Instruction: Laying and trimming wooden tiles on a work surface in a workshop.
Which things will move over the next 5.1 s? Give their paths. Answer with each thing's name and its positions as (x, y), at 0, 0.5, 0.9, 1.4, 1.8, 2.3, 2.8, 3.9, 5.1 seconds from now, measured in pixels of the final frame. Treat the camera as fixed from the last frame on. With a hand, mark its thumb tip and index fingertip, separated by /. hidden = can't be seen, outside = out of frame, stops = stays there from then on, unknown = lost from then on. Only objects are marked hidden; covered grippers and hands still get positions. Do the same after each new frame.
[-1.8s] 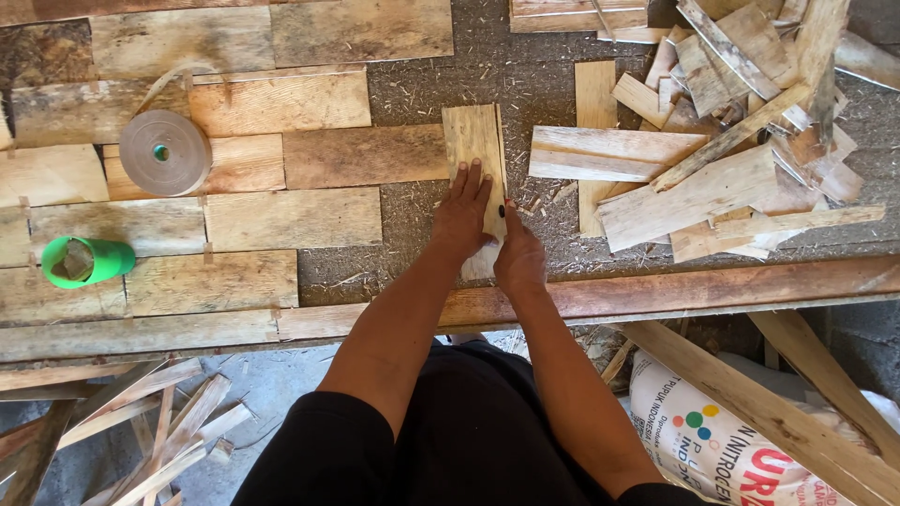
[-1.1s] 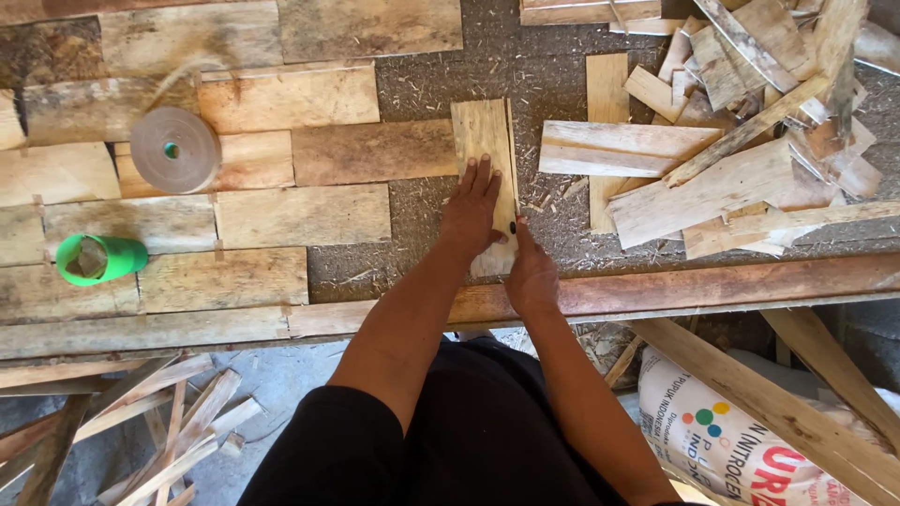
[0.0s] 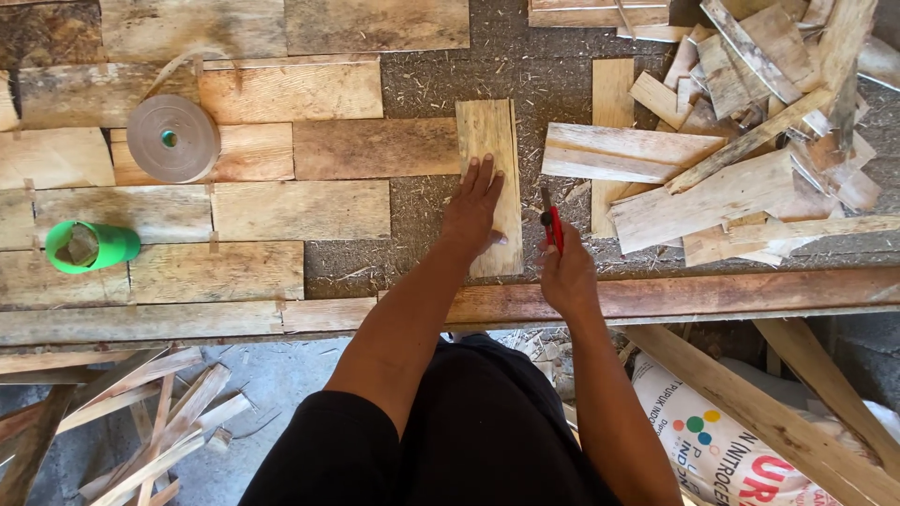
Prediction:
pale rectangular wooden tile: (489, 183) (491, 193) (497, 191) (506, 200) stops
red utility knife: (553, 228) (542, 238) (540, 246) (547, 270) (511, 264) (505, 261) stops
left hand: (503, 244)/(499, 172) (484, 235)/(466, 210) (472, 226)/(471, 220) (465, 182)/(468, 179) (471, 244)/(478, 227) (473, 263)/(488, 230) stops
right hand: (555, 246)/(554, 222) (539, 253)/(541, 230) (535, 260)/(536, 237) (546, 289)/(560, 250) (516, 290)/(517, 249) (513, 287)/(511, 246) (511, 285)/(508, 244) (510, 289)/(498, 250) (507, 282)/(505, 246)

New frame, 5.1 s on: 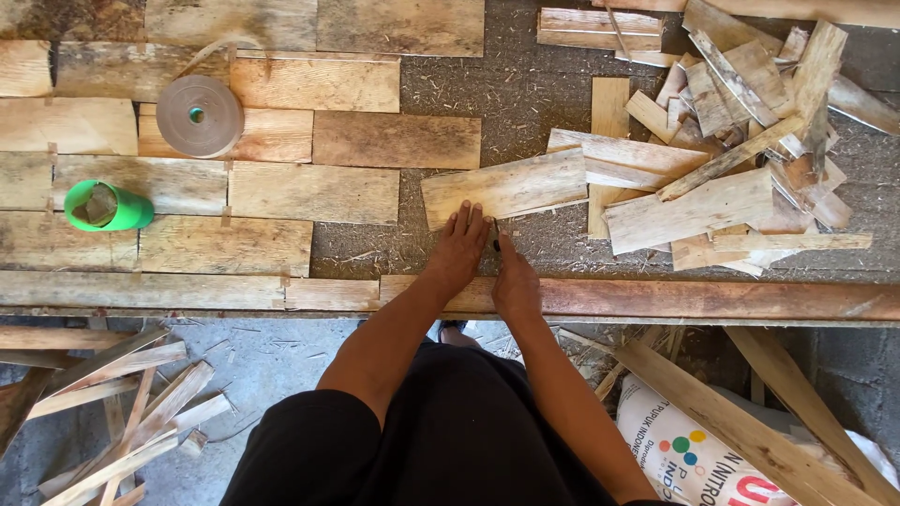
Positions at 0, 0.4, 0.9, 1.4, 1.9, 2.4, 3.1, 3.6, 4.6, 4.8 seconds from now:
pale rectangular wooden tile: (505, 187) (504, 187) (504, 187) (501, 183) (504, 182) (511, 179) (509, 189) (461, 238) (395, 257) (401, 258)
red utility knife: (498, 246) (497, 240) (533, 251) (570, 186) (685, 204) (671, 193) (669, 222) stops
thin wood sliver: (544, 209) (544, 209) (544, 209) (542, 200) (673, 169) (680, 108) stops
left hand: (473, 252)/(487, 216) (473, 251)/(486, 215) (473, 249)/(486, 214) (471, 247)/(486, 211) (477, 243)/(485, 212) (447, 229)/(442, 206) (431, 230)/(423, 212) (364, 268)/(358, 246) (305, 284)/(301, 268) (305, 281)/(302, 264)
right hand: (504, 265)/(503, 231) (506, 268)/(497, 229) (527, 258)/(532, 238) (556, 189)/(566, 183) (670, 181)/(692, 177) (645, 225)/(696, 186) (588, 193)/(593, 179) (546, 241)/(556, 232) (482, 251)/(490, 248) (486, 249)/(493, 252)

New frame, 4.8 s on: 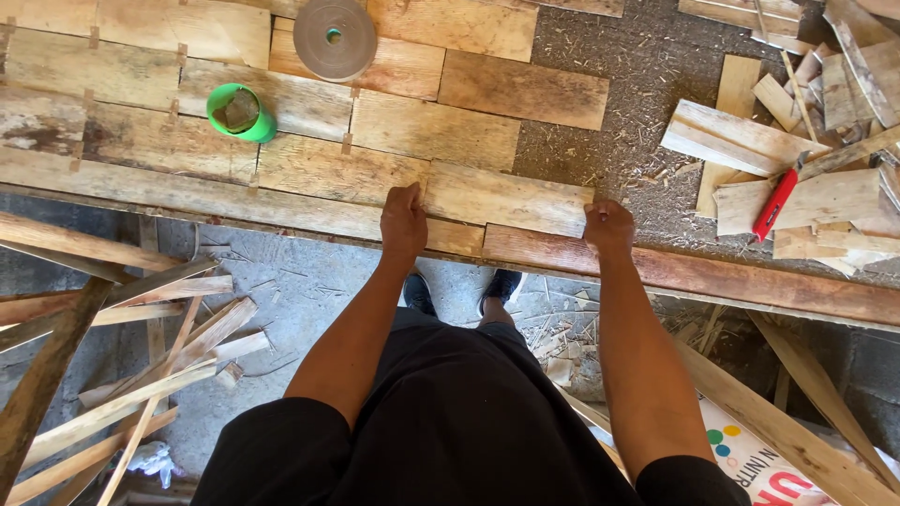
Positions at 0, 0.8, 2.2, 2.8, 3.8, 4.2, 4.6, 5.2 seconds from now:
left hand: (417, 206)/(418, 188) (427, 206)/(421, 194) (448, 211)/(441, 180) (451, 211)/(443, 180) (426, 189)/(433, 186) (423, 192)/(426, 189) (434, 201)/(431, 198) (455, 205)/(450, 190)
right hand: (588, 206)/(591, 210) (590, 208)/(594, 212) (586, 209)/(597, 211) (508, 225)/(506, 199) (481, 222)/(480, 198) (499, 215)/(486, 195) stops

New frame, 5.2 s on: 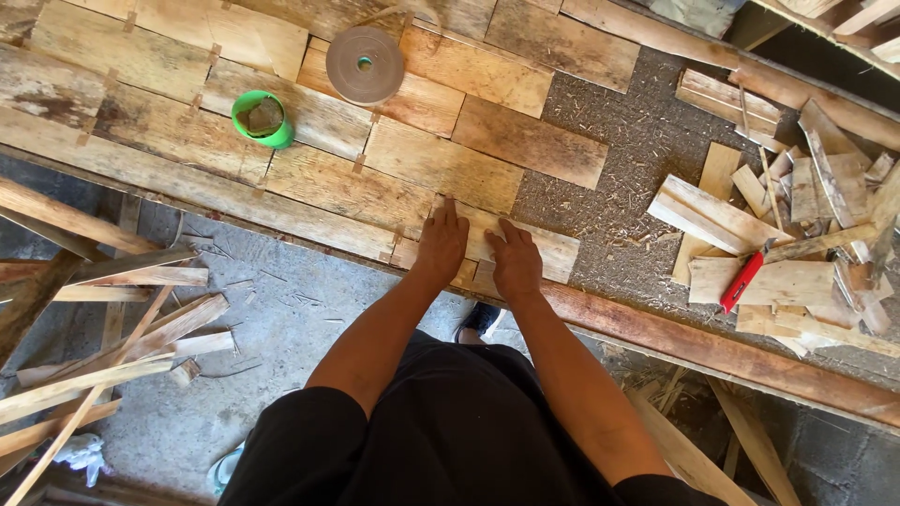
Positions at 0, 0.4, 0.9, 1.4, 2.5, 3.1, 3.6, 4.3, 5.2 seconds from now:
red utility knife: (742, 280) (742, 280) (742, 280) (742, 280) (748, 284) (747, 294) (696, 310) (537, 278) (529, 276)
left hand: (458, 237)/(456, 221) (453, 240)/(451, 201) (451, 243)/(451, 201) (461, 249)/(458, 220) (476, 263)/(476, 256) (466, 262)/(468, 245) (387, 131)/(377, 110) (381, 108)/(364, 54) (381, 50)/(381, 49)
right hand: (497, 255)/(487, 233) (497, 256)/(487, 233) (493, 258)/(494, 234) (491, 262)/(493, 240) (709, 295)/(750, 293) (736, 291)/(736, 296) (691, 314)/(687, 317) (588, 317)/(598, 318) (537, 272)/(541, 259)

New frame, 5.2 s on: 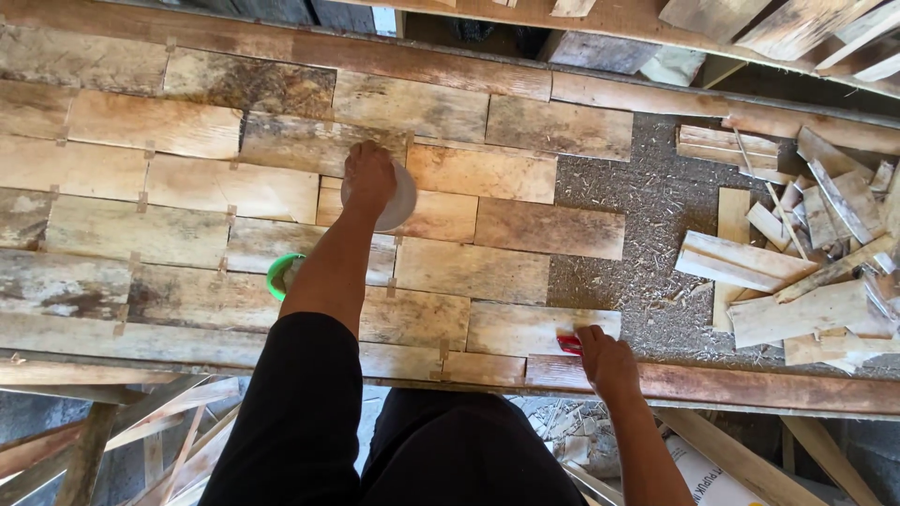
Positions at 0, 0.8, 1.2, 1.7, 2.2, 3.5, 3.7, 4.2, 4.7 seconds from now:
red utility knife: (571, 344) (627, 330) (652, 316) (548, 321) (455, 298) (402, 274) (413, 278) (507, 304) (500, 310)
left hand: (388, 163)/(387, 161) (332, 228)/(321, 227) (352, 263)/(354, 255) (367, 267)/(366, 269) (380, 267)/(386, 257) (383, 275)/(388, 251) (372, 271)/(362, 240) (433, 286)/(433, 272) (461, 289)/(462, 277)
right hand: (583, 348)/(584, 333) (614, 340)/(625, 320) (670, 325)/(676, 314) (569, 330)/(571, 317) (454, 321)/(443, 303) (422, 291)/(407, 270) (435, 299)/(418, 274) (511, 324)/(504, 302) (520, 331)/(510, 310)

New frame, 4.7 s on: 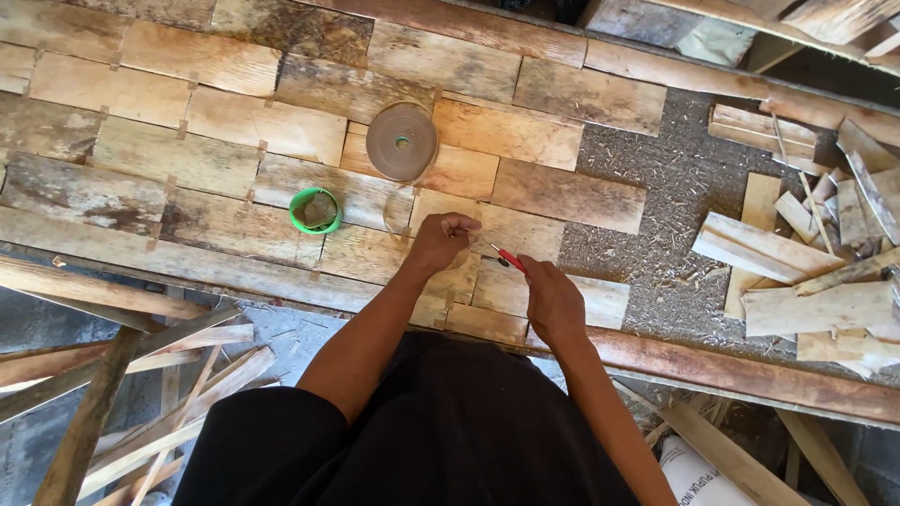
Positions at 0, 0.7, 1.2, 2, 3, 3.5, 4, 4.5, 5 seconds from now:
red utility knife: (512, 260) (506, 246) (500, 246) (515, 251) (486, 247) stops
left hand: (475, 238)/(478, 226) (472, 243)/(485, 219) (469, 243)/(481, 219) (463, 235)/(453, 223) (440, 242)/(458, 222) (449, 240)/(461, 221) (448, 241)/(460, 222) (449, 240)/(458, 213) (445, 240)/(455, 220)
right hand: (530, 277)/(522, 256) (531, 265)/(517, 239) (525, 263)/(510, 239) (540, 275)/(527, 250) (507, 261)/(498, 242) (512, 266)/(499, 242) stops

